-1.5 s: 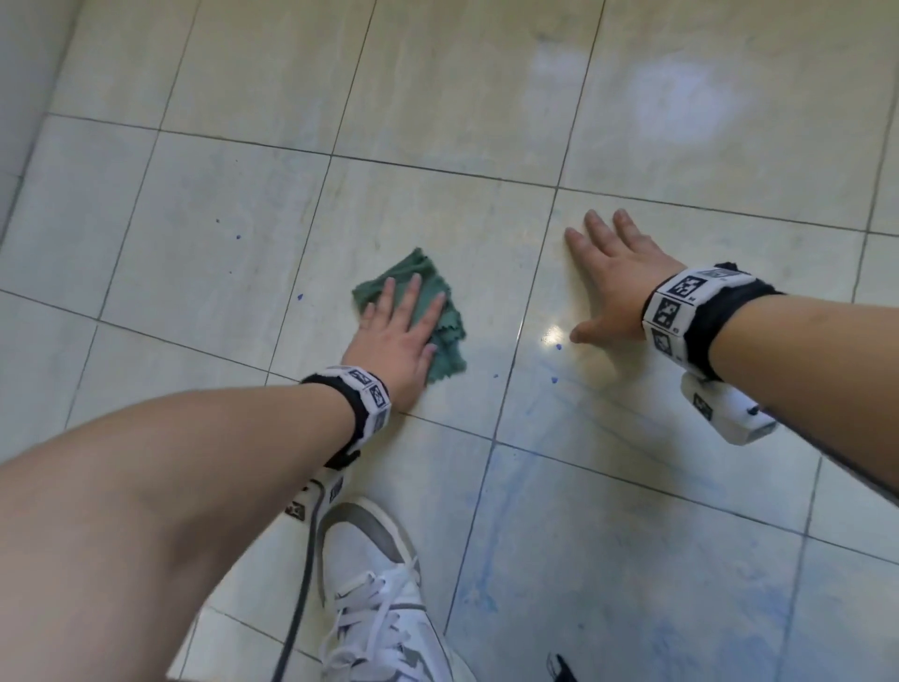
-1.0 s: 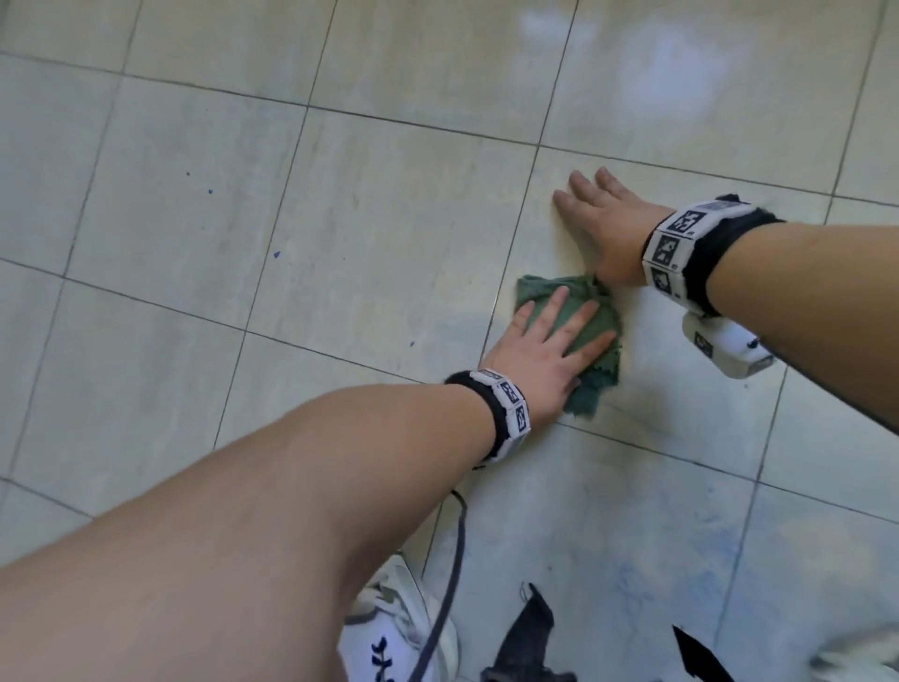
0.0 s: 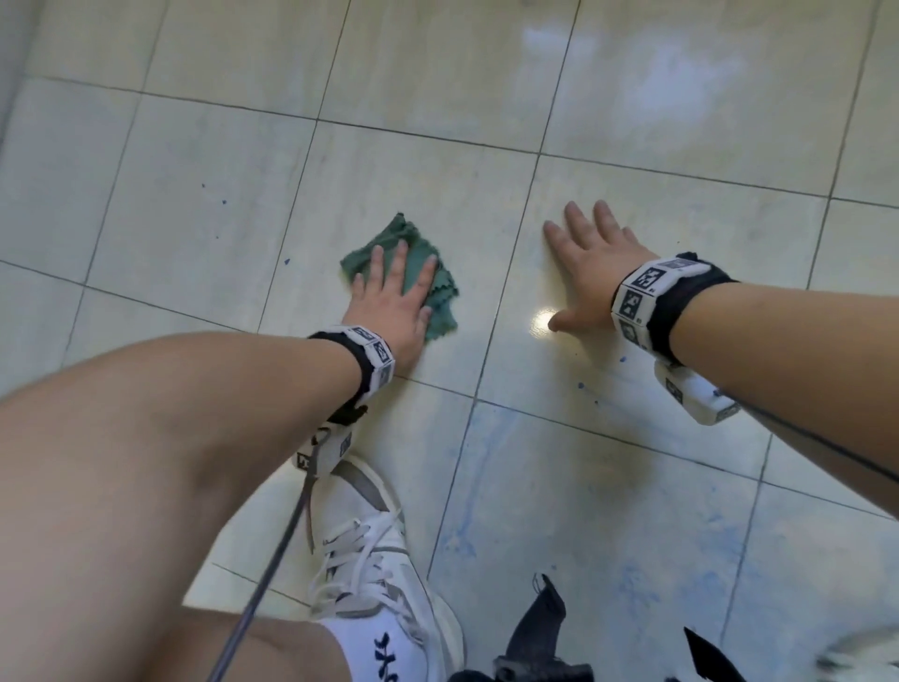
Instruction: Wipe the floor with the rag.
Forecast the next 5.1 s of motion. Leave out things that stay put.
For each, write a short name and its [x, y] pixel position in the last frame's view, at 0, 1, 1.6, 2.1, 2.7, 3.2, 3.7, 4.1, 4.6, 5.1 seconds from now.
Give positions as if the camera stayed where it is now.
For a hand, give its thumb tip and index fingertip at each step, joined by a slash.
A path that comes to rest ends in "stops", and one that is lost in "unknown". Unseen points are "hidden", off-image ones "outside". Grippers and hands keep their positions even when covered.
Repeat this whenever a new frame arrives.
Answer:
green cloth rag: [403, 276] [504, 246] [504, 96] [486, 206] [410, 167] [484, 186] [322, 247] [535, 358] [432, 311] [553, 336]
left hand: [426, 305]/[428, 252] [486, 214]/[478, 158] [478, 127]/[486, 95] [514, 234]/[488, 181] [440, 189]/[411, 142] [505, 225]/[488, 167] [350, 260]/[313, 227] [542, 407]/[545, 342] [442, 356]/[438, 296] [565, 382]/[567, 317]
right hand: [549, 324]/[553, 217] [603, 298]/[618, 197] [632, 286]/[647, 201] [591, 286]/[608, 204] [547, 259]/[588, 169] [508, 274]/[538, 175] [505, 276]/[535, 177] [548, 292]/[549, 196] [610, 310]/[603, 223] [602, 311]/[599, 223]

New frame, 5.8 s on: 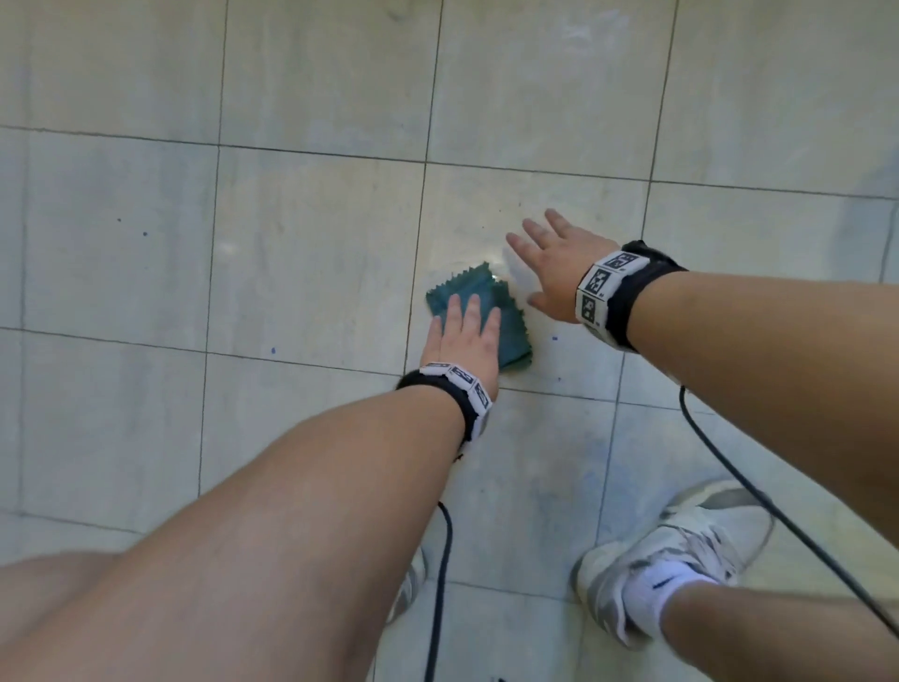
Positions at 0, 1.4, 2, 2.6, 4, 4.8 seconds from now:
left hand: [478, 366]/[492, 303] [366, 556]/[406, 394] outside outside outside outside
right hand: [530, 294]/[513, 228] [618, 571]/[611, 384] outside/[766, 591] outside/[640, 637] outside outside/[772, 662]

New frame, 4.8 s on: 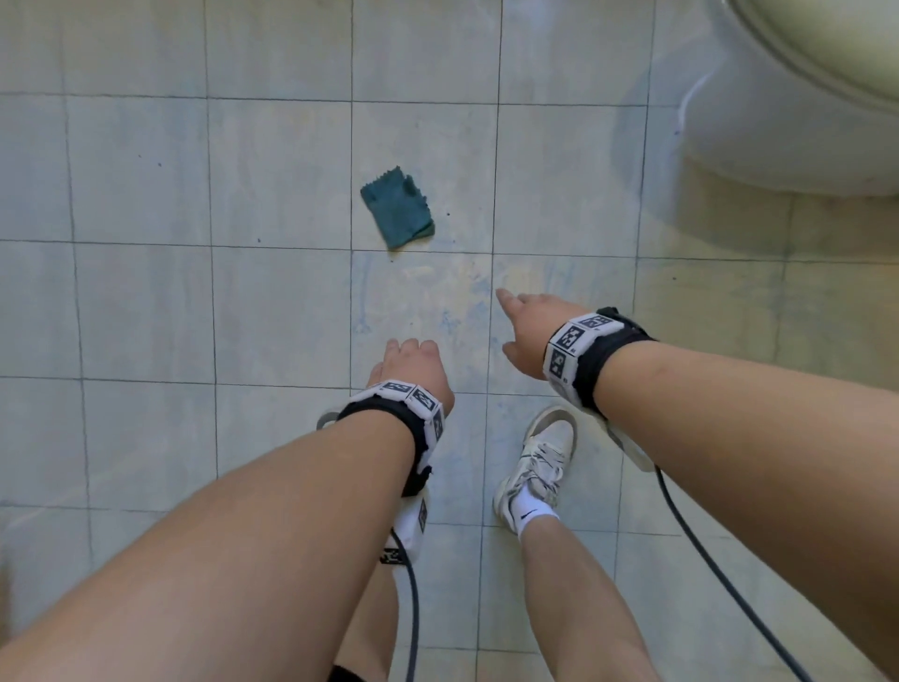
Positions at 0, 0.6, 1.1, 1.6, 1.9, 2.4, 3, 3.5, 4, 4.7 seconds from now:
green cloth rag: [398, 208] [398, 208] [440, 253] [444, 241] [468, 211] [462, 323] [492, 272] [485, 281] [481, 282] [475, 358]
left hand: [423, 381]/[424, 356] [402, 321]/[397, 299] [425, 303]/[407, 270] [431, 298]/[404, 239] [430, 299]/[406, 237] [432, 298]/[413, 242] [445, 321]/[440, 261] stops
right hand: [505, 338]/[503, 283] [427, 273]/[419, 237] [441, 273]/[447, 262] [422, 266]/[421, 232] [442, 233]/[450, 197] [453, 354]/[444, 318] [471, 296]/[473, 257] [477, 304]/[479, 258] [479, 305]/[477, 262] [475, 380]/[466, 341]

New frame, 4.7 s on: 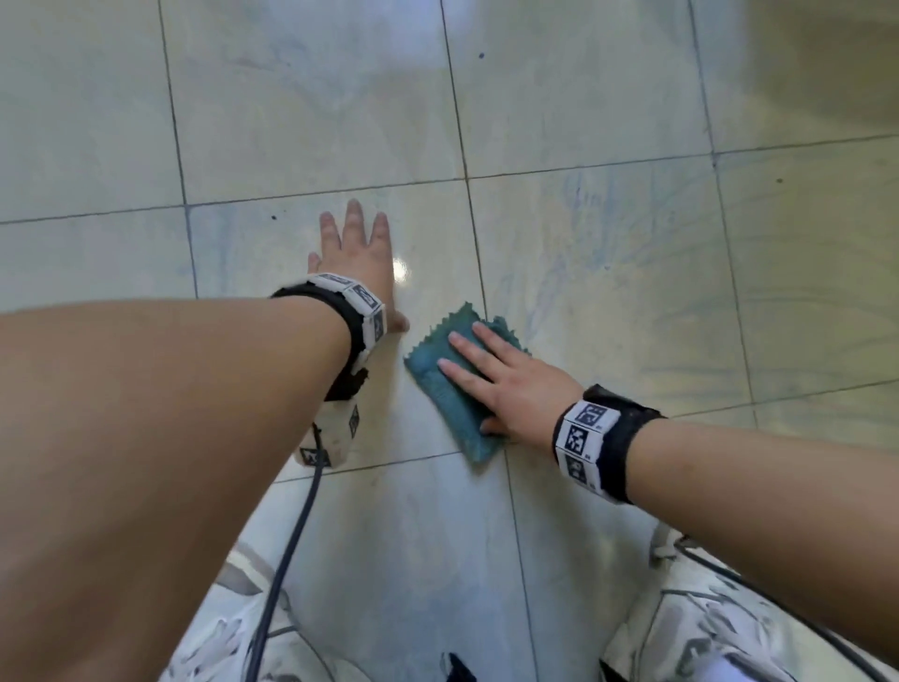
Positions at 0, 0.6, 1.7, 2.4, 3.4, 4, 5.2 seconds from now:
green cloth rag: [468, 378] [455, 391] [624, 220] [657, 174] [541, 224] [562, 257] [683, 253]
left hand: [403, 323]/[373, 212] [402, 338]/[390, 233] [463, 314]/[436, 209] [482, 308]/[456, 201] [484, 309]/[458, 200] [480, 305]/[459, 197] [479, 313]/[462, 219]
right hand: [476, 422]/[444, 349] [463, 429]/[423, 358] [581, 247]/[630, 191] [610, 194]/[662, 151] [514, 255]/[537, 192] [529, 291]/[559, 227] [642, 269]/[695, 232]

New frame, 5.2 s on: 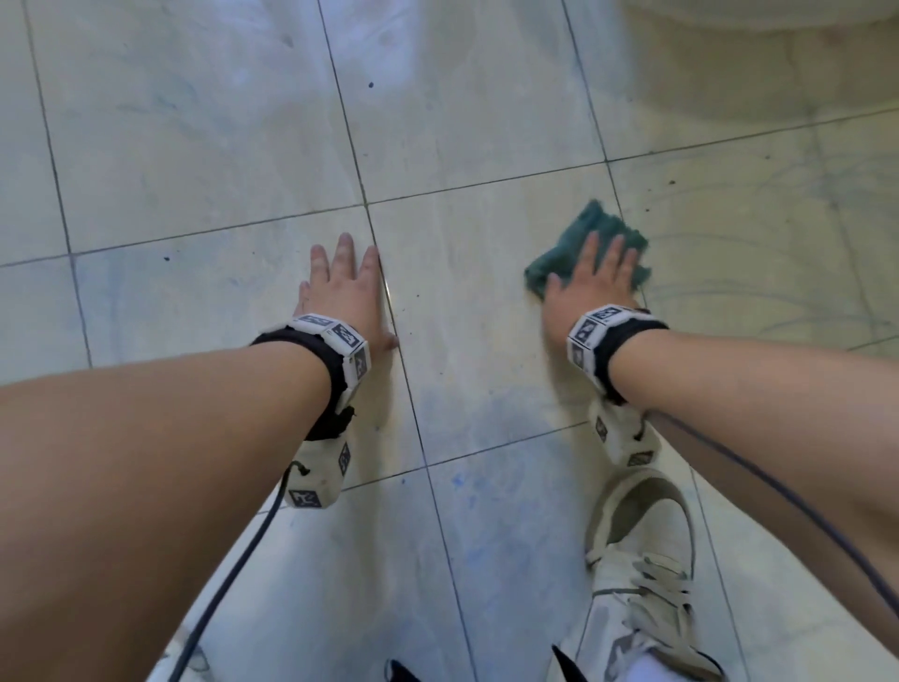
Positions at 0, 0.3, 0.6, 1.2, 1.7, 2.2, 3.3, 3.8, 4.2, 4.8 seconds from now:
green cloth rag: [589, 257] [471, 310] [521, 259] [449, 306] [513, 297] [419, 279] [484, 359] [614, 253] [498, 219] [489, 210]
left hand: [393, 334]/[366, 242] [385, 348]/[366, 253] [383, 361]/[369, 262] [388, 366]/[370, 268] [390, 371]/[373, 265] [391, 369]/[366, 271] [386, 373]/[372, 270] [396, 367]/[375, 262] [399, 368]/[378, 261] [396, 364]/[370, 259]
right hand: [552, 275]/[598, 235] [434, 347]/[464, 282] [489, 290]/[518, 234] [426, 342]/[443, 273] [484, 333]/[507, 269] [401, 325]/[403, 253] [476, 401]/[470, 329] [588, 286]/[611, 228] [478, 257]/[487, 192] [466, 244]/[482, 183]

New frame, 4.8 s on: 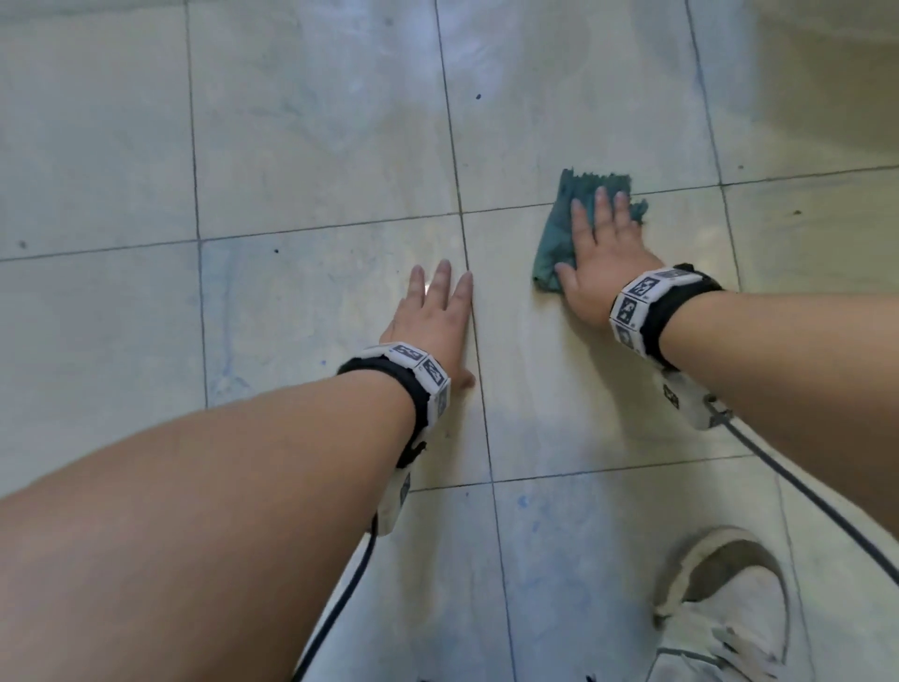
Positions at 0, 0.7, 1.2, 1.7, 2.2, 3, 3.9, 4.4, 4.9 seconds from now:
green cloth rag: [587, 229] [425, 260] [263, 266] [276, 255] [375, 179] [348, 140] [348, 277] [286, 326] [237, 267]
left hand: [474, 375]/[461, 268] [462, 294]/[438, 224] [312, 283]/[263, 231] [322, 270]/[278, 219] [406, 216]/[401, 155] [388, 167]/[366, 107] [388, 314]/[369, 251] [330, 352]/[296, 294] [275, 294]/[250, 236]
right hand: [559, 262]/[583, 200] [485, 295]/[489, 221] [408, 287]/[416, 209] [415, 287]/[413, 204] [391, 278]/[419, 192] [378, 271]/[403, 179] [390, 306]/[395, 187] [346, 382]/[333, 263] [319, 393]/[300, 250]

